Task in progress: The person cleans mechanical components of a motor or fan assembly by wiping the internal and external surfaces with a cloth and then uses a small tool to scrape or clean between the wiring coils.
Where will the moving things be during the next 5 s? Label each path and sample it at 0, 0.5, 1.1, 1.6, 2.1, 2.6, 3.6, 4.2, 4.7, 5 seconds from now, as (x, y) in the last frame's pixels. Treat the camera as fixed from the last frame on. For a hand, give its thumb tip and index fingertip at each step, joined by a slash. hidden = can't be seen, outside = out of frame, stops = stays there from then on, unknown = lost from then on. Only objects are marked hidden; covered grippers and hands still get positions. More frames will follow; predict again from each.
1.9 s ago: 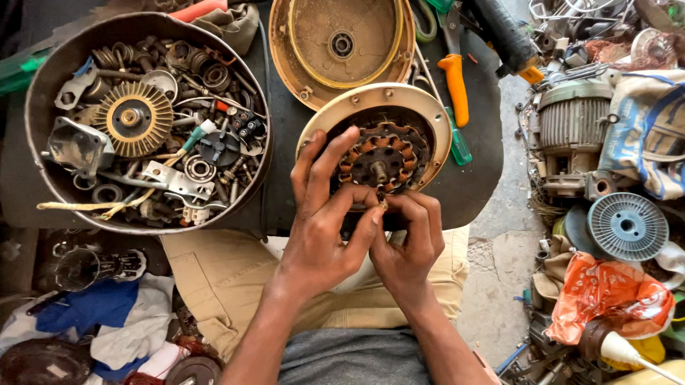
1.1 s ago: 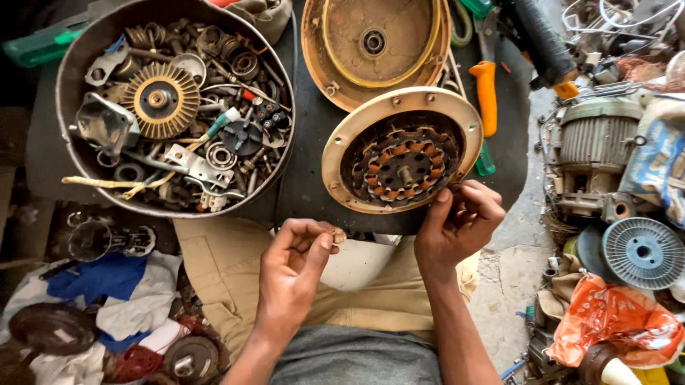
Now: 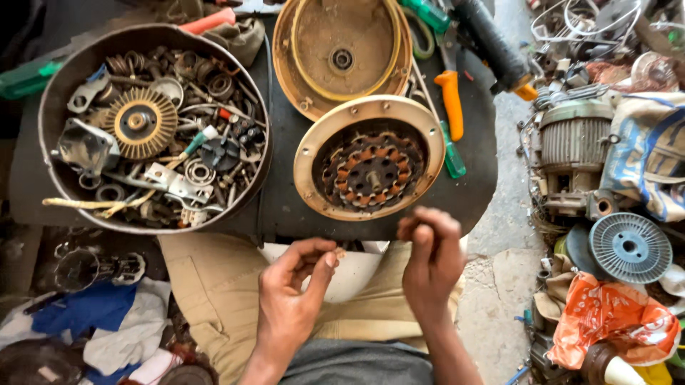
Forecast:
small tan scrap of sandpaper: (339, 252) (333, 258) (324, 254) (323, 248) (324, 251) (327, 252) (343, 243) (358, 213) (361, 213) (364, 216)
left hand: (330, 259)/(330, 248) (324, 265)/(323, 254) (318, 265)/(313, 256) (315, 266)/(316, 247) (316, 268)/(318, 250) (318, 270)/(321, 253) (330, 234)/(328, 224) (356, 226)/(344, 196) (353, 223)/(341, 189) (358, 225)/(352, 198)
right hand: (419, 227)/(420, 214) (344, 268)/(344, 254) (332, 265)/(334, 257) (330, 261)/(329, 250) (328, 266)/(328, 257) (331, 266)/(334, 261) (363, 257)/(363, 254) (372, 244)/(377, 233) (380, 231)/(387, 222) (364, 239)/(379, 217)

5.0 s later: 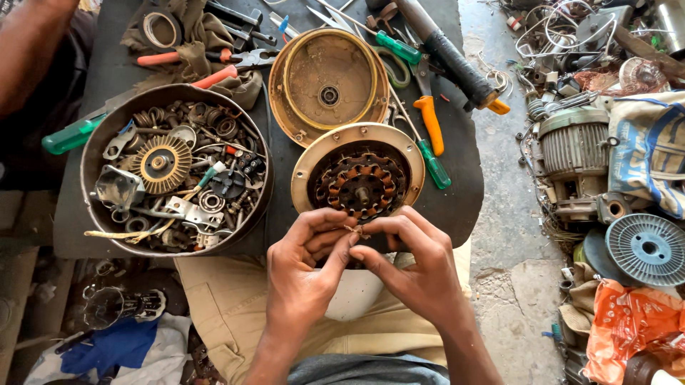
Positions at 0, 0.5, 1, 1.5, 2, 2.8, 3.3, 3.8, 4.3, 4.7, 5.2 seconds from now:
small tan scrap of sandpaper: (355, 229) (355, 229) (361, 222) (355, 227) (356, 229) (353, 235) (355, 235) (358, 242) (359, 241) (355, 230) (357, 198)
left hand: (352, 237)/(344, 215) (347, 233)/(339, 211) (354, 226)/(345, 205) (347, 232)/(337, 207) (340, 234)/(338, 209) (343, 242)/(331, 229) (348, 250)/(338, 235) (359, 252)/(352, 223) (351, 248)/(342, 218) (344, 240)/(338, 212) (343, 211)/(341, 197)
right hand: (357, 249)/(367, 228) (377, 223)/(378, 220) (386, 217)/(389, 214) (361, 248)/(368, 227) (371, 247)/(371, 243) (365, 240)/(363, 242) (364, 245)/(358, 242) (366, 251)/(365, 248) (369, 246)/(365, 242) (379, 238)/(374, 240) (377, 206)/(374, 205)

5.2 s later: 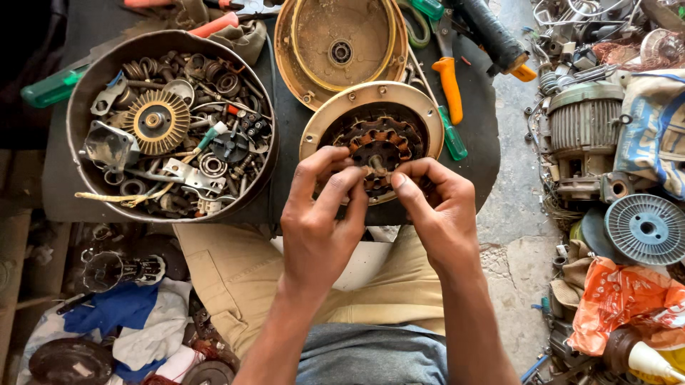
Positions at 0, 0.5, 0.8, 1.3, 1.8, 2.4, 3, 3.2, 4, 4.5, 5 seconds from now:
left hand: (361, 183)/(361, 168) (366, 177)/(359, 164) (369, 183)/(364, 167) (368, 181)/(367, 163) (374, 169)/(384, 152) (379, 176)/(385, 159) (371, 183)/(385, 160) (372, 185)/(386, 160) (372, 184)/(388, 161) (370, 176)/(387, 158) (370, 172)/(383, 161)
right hand: (396, 179)/(393, 179) (392, 166)/(386, 172) (391, 167)/(386, 175) (392, 170)/(382, 182) (389, 172)/(388, 178) (396, 170)/(405, 160) (386, 183)/(385, 173) (383, 179)/(384, 173) (382, 183)/(391, 172) (417, 192)/(406, 184) (393, 189)/(403, 177)

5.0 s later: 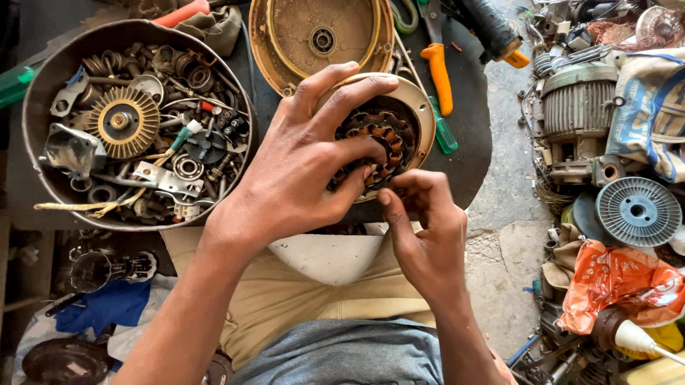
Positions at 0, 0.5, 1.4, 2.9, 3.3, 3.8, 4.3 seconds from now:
right hand: (385, 191)/(396, 178) (376, 179)/(382, 166) (378, 178)/(383, 162) (379, 184)/(388, 163) (374, 182)/(383, 162) stops

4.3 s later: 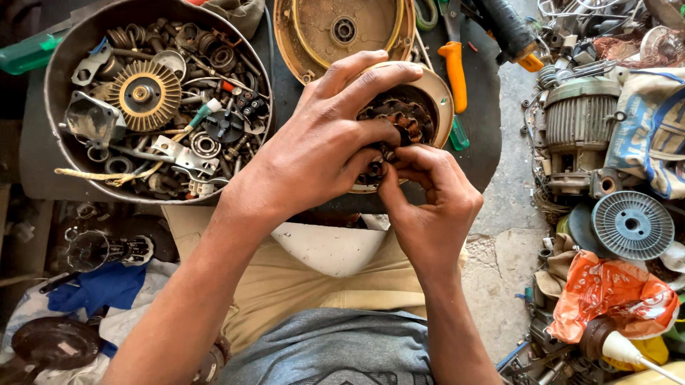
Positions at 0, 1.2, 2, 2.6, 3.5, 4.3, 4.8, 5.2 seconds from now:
right hand: (388, 168)/(399, 151) (422, 173)/(414, 164) (387, 170)/(398, 154) (391, 173)/(398, 157) (391, 181)/(392, 155) (423, 183)/(426, 169) (393, 171)/(405, 158) (389, 173)/(404, 157)

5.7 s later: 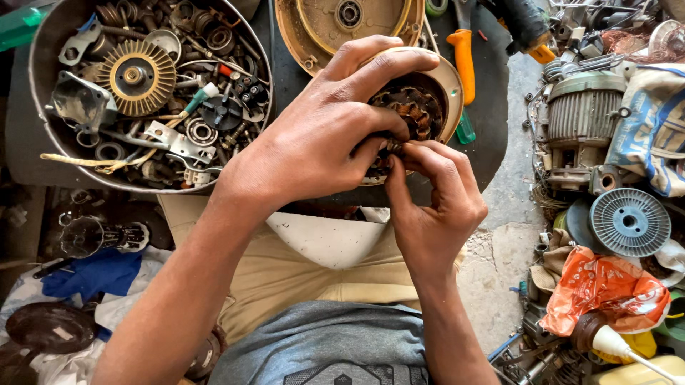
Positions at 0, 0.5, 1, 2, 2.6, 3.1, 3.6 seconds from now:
round cream fan motor housing with copper coils: (394, 115) (391, 116) (390, 118) (403, 112) (430, 110) (423, 103) (429, 93)
left hand: (371, 145)/(394, 135) (374, 141)/(399, 130) (374, 138)/(407, 120) (387, 157)/(389, 141) (416, 119)/(418, 59) (392, 66)/(383, 42) (382, 115)/(377, 59)
right hand: (394, 160)/(408, 144) (392, 156)/(406, 143) (386, 153)/(402, 139) (433, 174)/(447, 164) (509, 107)/(509, 107) (504, 103)/(506, 101) (498, 101)/(499, 100)

